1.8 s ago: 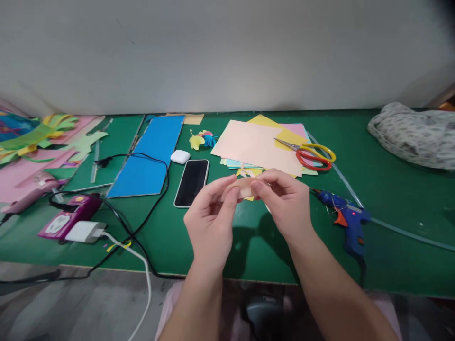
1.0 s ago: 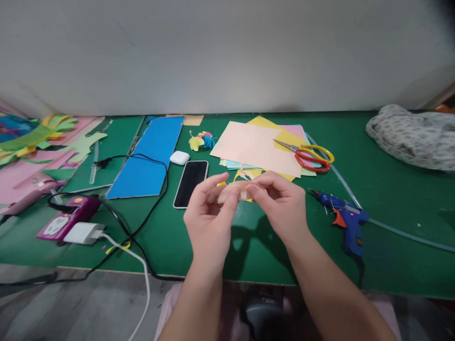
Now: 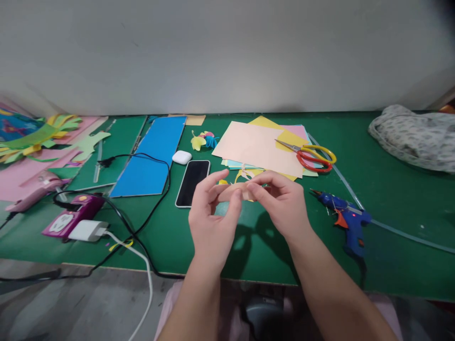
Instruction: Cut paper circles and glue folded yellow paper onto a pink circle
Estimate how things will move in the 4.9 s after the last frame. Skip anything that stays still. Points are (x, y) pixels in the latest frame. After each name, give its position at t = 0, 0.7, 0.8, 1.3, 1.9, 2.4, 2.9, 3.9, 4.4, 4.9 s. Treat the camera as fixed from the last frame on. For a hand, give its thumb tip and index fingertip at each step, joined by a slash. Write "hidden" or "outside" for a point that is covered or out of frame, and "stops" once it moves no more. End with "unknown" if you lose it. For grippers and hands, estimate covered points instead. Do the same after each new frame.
pale pink paper circle: (235, 190) (232, 185) (235, 185) (237, 185) (240, 184) (243, 183) (240, 185) (242, 183) (237, 186) (243, 183)
left hand: (240, 192)/(224, 172) (241, 187)/(204, 162) (242, 188)/(209, 163) (243, 189)/(219, 165) (238, 187)/(214, 164) (229, 185)/(209, 166) (234, 188)/(214, 165) (236, 189)/(215, 166) (235, 190)/(215, 167) (226, 185)/(208, 170)

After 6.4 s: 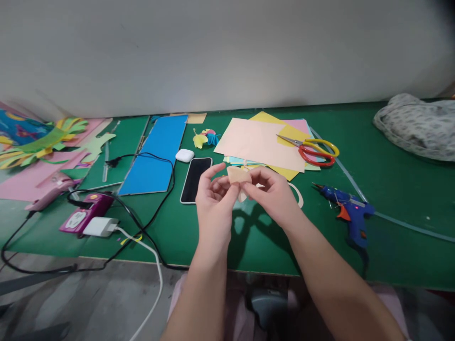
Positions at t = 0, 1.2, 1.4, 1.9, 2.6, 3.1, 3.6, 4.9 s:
left hand: (241, 182)/(223, 166) (243, 185)/(227, 166) (244, 185)/(229, 166) (235, 182)/(222, 164) (245, 186)/(232, 166) (246, 186)/(235, 168) (247, 185)/(236, 169) (245, 186)/(230, 170)

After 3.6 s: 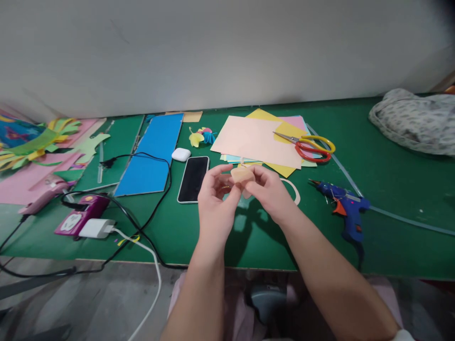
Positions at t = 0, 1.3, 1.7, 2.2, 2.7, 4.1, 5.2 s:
left hand: (243, 182)/(232, 167) (241, 184)/(226, 168) (237, 183)/(222, 166) (239, 184)/(224, 167) (237, 183)/(222, 166) (238, 184)/(222, 165) (236, 180)/(218, 164)
right hand: (245, 186)/(243, 183) (247, 181)/(247, 180) (250, 175)/(250, 174) (248, 179)/(249, 179) stops

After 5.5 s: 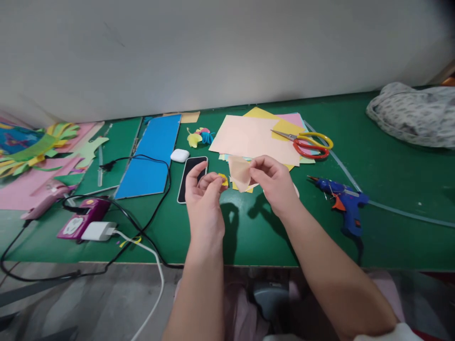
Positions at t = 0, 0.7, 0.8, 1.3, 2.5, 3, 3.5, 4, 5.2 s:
pale pink paper circle: (240, 173) (226, 178) (224, 178) (225, 178) (238, 172) (241, 176) (243, 179) stops
left hand: (224, 176)/(206, 164) (231, 179)/(215, 165) (228, 178)/(213, 166) (226, 176)/(220, 167) (235, 179)/(229, 165) (238, 185)/(238, 170) (239, 186)/(242, 175) (241, 186)/(241, 174) (240, 183)/(237, 174)
right hand: (249, 170)/(249, 171) (243, 175)/(237, 170) (243, 178)/(232, 174) (239, 180)/(231, 182) (246, 171)/(247, 174) (247, 175)/(244, 175) (246, 177)/(244, 177) (248, 176)/(245, 179) (249, 174)/(246, 179)

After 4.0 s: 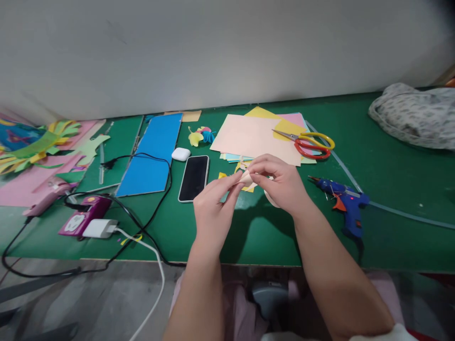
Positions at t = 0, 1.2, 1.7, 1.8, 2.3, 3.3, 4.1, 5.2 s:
right hand: (249, 175)/(247, 179) (251, 173)/(248, 178) (252, 172)/(251, 175) (252, 171)/(252, 174) (253, 172)/(252, 175) (254, 170)/(253, 172) (256, 168)/(256, 172) (252, 173)/(249, 179)

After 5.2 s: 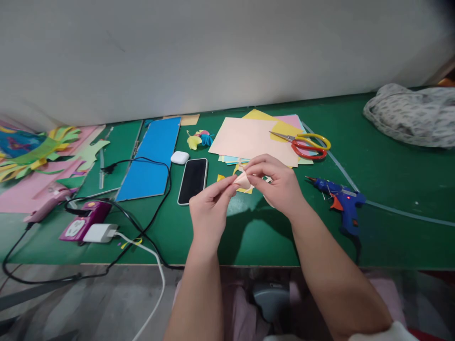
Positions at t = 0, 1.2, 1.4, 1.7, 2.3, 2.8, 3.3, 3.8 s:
pale pink paper circle: (242, 180) (232, 176) (234, 175) (234, 178) stops
left hand: (238, 184)/(234, 177) (228, 177)/(225, 171) (232, 179)/(229, 173) (241, 183)/(233, 168) (234, 181)/(225, 174) (236, 183)/(228, 175) (235, 182)/(226, 176) (234, 182)/(225, 172)
right hand: (248, 175)/(245, 181) (235, 183)/(241, 174) (240, 179)/(246, 172) (241, 184)/(243, 173) (235, 185)/(238, 161) (245, 176)/(252, 154) (239, 182)/(244, 155) (242, 179)/(246, 153)

